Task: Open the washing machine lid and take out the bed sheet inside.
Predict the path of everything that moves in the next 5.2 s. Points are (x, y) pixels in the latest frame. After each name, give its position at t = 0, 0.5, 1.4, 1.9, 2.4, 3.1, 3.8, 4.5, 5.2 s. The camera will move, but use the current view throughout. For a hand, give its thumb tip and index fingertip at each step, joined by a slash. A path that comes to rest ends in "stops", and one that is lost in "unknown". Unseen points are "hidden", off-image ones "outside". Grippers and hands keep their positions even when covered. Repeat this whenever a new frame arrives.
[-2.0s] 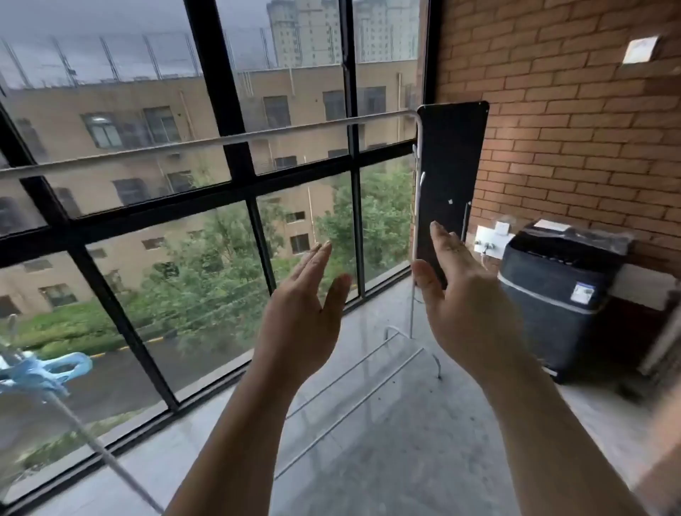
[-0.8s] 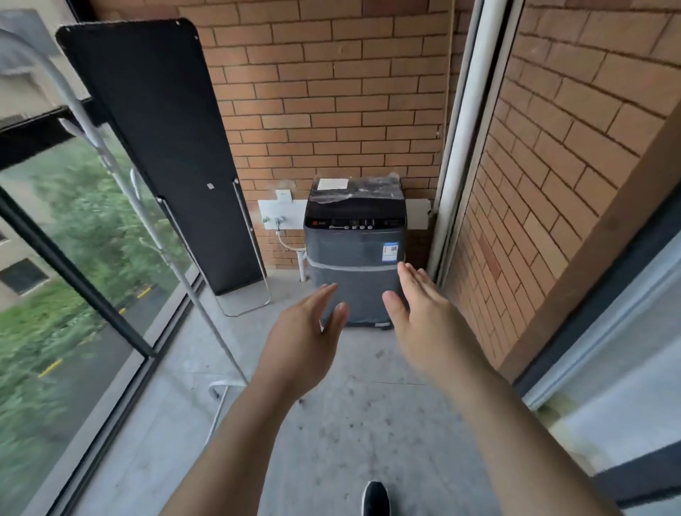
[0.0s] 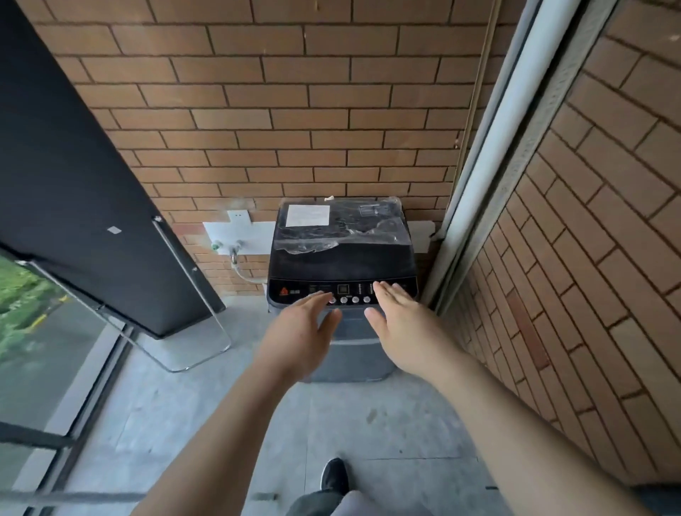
dark translucent washing machine lid: (342, 240) (342, 240) (343, 236) (341, 215) (342, 175) (341, 157) (336, 171) stops
pale floral bed sheet: hidden hidden hidden (341, 266) (341, 266) (341, 266) (341, 266) (334, 272) (324, 243)
left hand: (338, 309)/(330, 290) (339, 258)/(334, 255) (322, 271)/(324, 255) (329, 234)/(325, 215) (318, 158)/(316, 149) (315, 141)/(317, 110) (312, 258)/(313, 261) (308, 276)/(304, 280) (311, 273)/(308, 275)
right hand: (370, 306)/(377, 277) (360, 250)/(364, 239) (350, 267)/(356, 257) (348, 233)/(354, 216) (358, 158)/(361, 153) (353, 142)/(356, 111) (359, 260)/(359, 265) (340, 273)/(349, 264) (336, 226)/(335, 231)

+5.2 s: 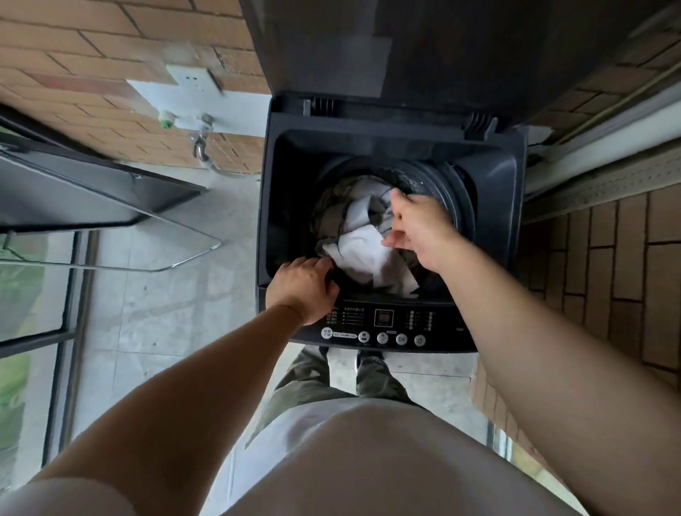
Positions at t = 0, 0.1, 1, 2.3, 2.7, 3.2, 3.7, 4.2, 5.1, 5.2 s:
pale floral bed sheet: (364, 236) (370, 235) (375, 239) (469, 184) (512, 250) (467, 216) (473, 237) (477, 293) (493, 258) (498, 248)
right hand: (391, 193)/(388, 212) (389, 205)/(390, 224) (391, 219)/(392, 223) outside unknown

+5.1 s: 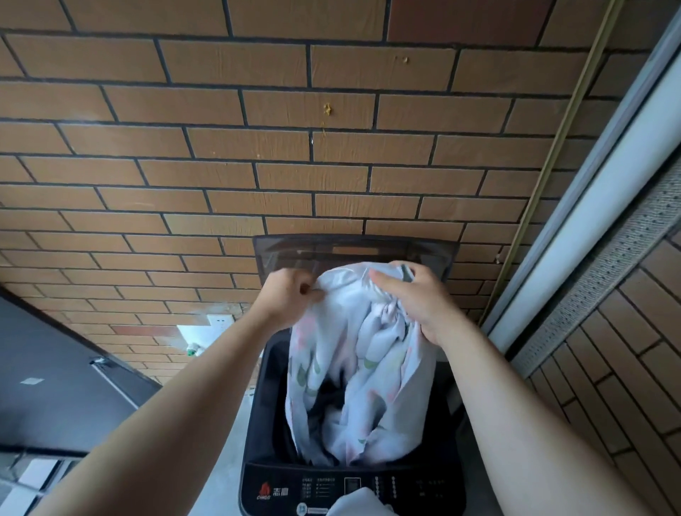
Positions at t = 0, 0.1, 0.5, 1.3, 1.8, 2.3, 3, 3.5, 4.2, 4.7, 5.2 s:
pale floral bed sheet: (360, 364) (364, 362) (362, 372) (361, 373) (367, 354) (366, 373) (371, 356) (365, 370) (371, 365) (359, 383) (365, 365)
left hand: (323, 290)/(304, 300) (309, 292)/(302, 308) (361, 254)/(358, 266) (327, 268)/(339, 267) (320, 282)/(311, 298) (340, 282)/(364, 256) (331, 351)/(323, 347) (358, 258)/(364, 263) (301, 285)/(313, 287) (345, 278)/(349, 262) (292, 283)/(304, 284)
right hand: (368, 272)/(373, 281) (368, 267)/(376, 278) (347, 325)/(357, 258) (357, 322)/(356, 263) (380, 287)/(377, 276) (342, 318)/(351, 313) (380, 267)/(402, 290) (350, 327)/(358, 254) (376, 304)/(393, 253) (337, 302)/(349, 286) (394, 279)/(391, 251)

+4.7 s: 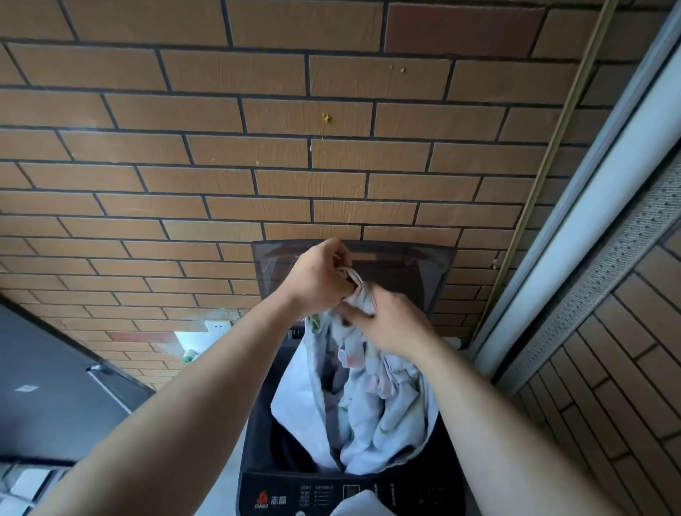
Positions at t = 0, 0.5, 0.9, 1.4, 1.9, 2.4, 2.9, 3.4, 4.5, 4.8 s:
pale floral bed sheet: (358, 388) (363, 370) (358, 390) (351, 381) (362, 365) (369, 371) (366, 391) (362, 379) (365, 343) (357, 336)
left hand: (344, 284)/(347, 268) (291, 289)/(302, 290) (340, 271)/(331, 265) (332, 279)/(319, 273) (346, 332)/(330, 323) (282, 311)/(287, 306) (332, 272)/(357, 273) (350, 285)/(351, 246) (408, 286)/(387, 216) (367, 242)/(348, 221)
right hand: (336, 308)/(347, 291) (393, 284)/(389, 257) (359, 327)/(335, 297) (340, 300)/(378, 316) (372, 267)/(392, 290) (401, 283)/(380, 262) (343, 335)/(372, 304) (370, 303)/(384, 311) (399, 212)/(390, 215) (393, 254)/(388, 215)

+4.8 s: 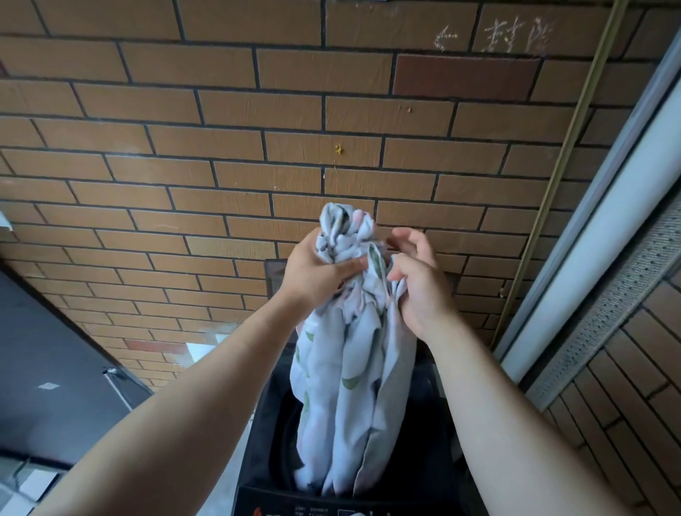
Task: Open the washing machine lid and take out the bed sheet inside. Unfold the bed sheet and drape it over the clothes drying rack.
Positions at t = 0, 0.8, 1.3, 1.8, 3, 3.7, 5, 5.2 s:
pale floral bed sheet: (353, 351) (294, 414) outside outside outside outside outside outside
left hand: (367, 262)/(351, 243) (233, 316)/(236, 295) outside unknown
right hand: (391, 274)/(387, 239) (267, 276)/(264, 263) outside/(190, 498) outside outside outside/(53, 450) (96, 499)/(120, 413) outside

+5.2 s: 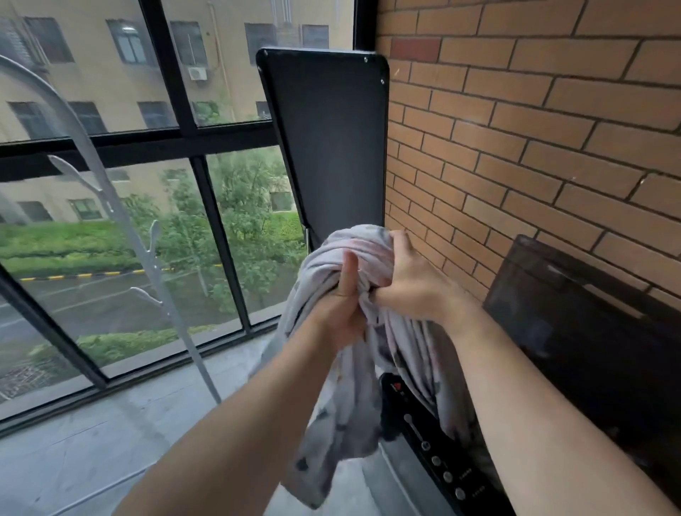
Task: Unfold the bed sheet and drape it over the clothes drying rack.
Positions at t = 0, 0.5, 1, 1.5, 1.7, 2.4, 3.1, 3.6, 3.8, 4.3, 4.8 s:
pale floral bed sheet: (356, 330) (349, 313) (369, 306) (358, 314) (361, 285) (350, 308) (297, 285) (256, 291) (254, 316) (249, 345) (244, 330)
left hand: (351, 242)/(380, 258) (330, 216)/(360, 207) (347, 225)/(394, 247) (347, 227)/(374, 230) (314, 208)/(356, 221) (326, 202)/(361, 200) (240, 183)/(274, 176) (179, 211)/(214, 205) (189, 226)/(226, 222) (195, 232)/(230, 233) (148, 214)/(184, 208)
right hand: (365, 288)/(377, 241) (389, 380)/(399, 346) (376, 278)/(387, 233) (368, 347)/(390, 321) (400, 280)/(408, 264) (379, 344)/(426, 268) (369, 241)/(372, 244) (354, 276)/(342, 238) (373, 293)/(370, 274) (339, 411)/(345, 327) (415, 299)/(420, 286)

